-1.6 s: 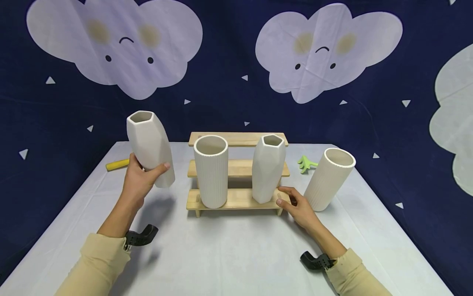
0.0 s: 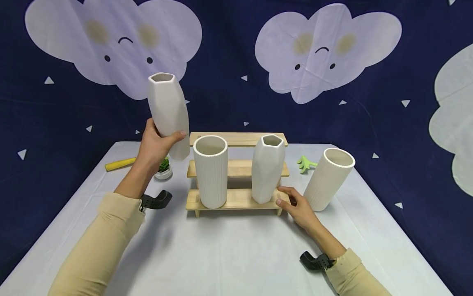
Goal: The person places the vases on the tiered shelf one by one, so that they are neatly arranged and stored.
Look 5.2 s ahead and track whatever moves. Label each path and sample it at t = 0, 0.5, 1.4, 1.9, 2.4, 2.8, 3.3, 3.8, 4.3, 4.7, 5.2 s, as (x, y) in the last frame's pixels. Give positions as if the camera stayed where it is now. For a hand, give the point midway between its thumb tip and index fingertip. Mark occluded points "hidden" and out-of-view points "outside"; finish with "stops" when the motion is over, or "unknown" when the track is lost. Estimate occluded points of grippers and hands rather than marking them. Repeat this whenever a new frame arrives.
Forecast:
white faceted vase: (169, 116) (180, 101) (196, 98) (203, 99) (206, 99) stops
left hand: (174, 124) (185, 110) (199, 107) (205, 107) (210, 107) (211, 108) (212, 110) (211, 111) (203, 112) (199, 114) (192, 117)

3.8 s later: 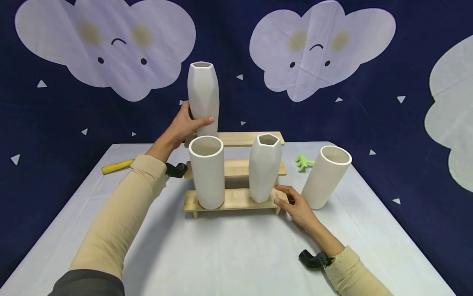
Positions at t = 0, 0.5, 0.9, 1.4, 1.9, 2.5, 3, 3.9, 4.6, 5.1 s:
left hand: (206, 111) (198, 112) (193, 114) (186, 118) (179, 128) (178, 151) (182, 172) (191, 192) (196, 196) (198, 198)

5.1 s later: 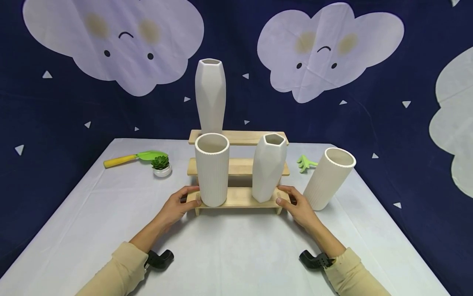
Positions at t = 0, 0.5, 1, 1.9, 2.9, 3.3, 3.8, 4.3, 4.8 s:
right hand: (279, 194) (281, 193) (287, 194) (304, 200) (333, 201) (338, 198) (335, 195) (332, 191) (329, 188)

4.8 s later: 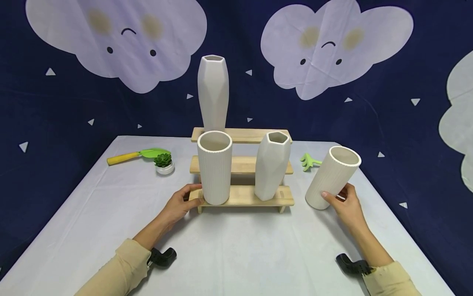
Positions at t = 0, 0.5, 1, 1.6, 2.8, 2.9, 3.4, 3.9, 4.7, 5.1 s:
white ribbed cylindrical vase: (333, 177) (333, 177) (330, 176) (331, 176) (335, 157) (335, 155) (335, 139) (326, 124) (307, 108) (298, 103)
right hand: (333, 187) (330, 186) (327, 183) (328, 182) (330, 164) (329, 161) (328, 145) (318, 130) (300, 115) (291, 111)

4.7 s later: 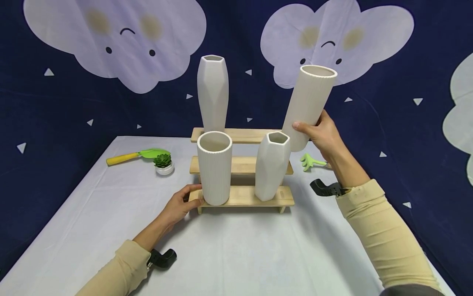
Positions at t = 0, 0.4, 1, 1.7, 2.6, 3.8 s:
white ribbed cylindrical vase: (307, 108) (298, 103) (288, 102) (279, 101) (272, 100) (272, 100)
right hand: (300, 115) (291, 111) (282, 111) (274, 110) (268, 109) (289, 119)

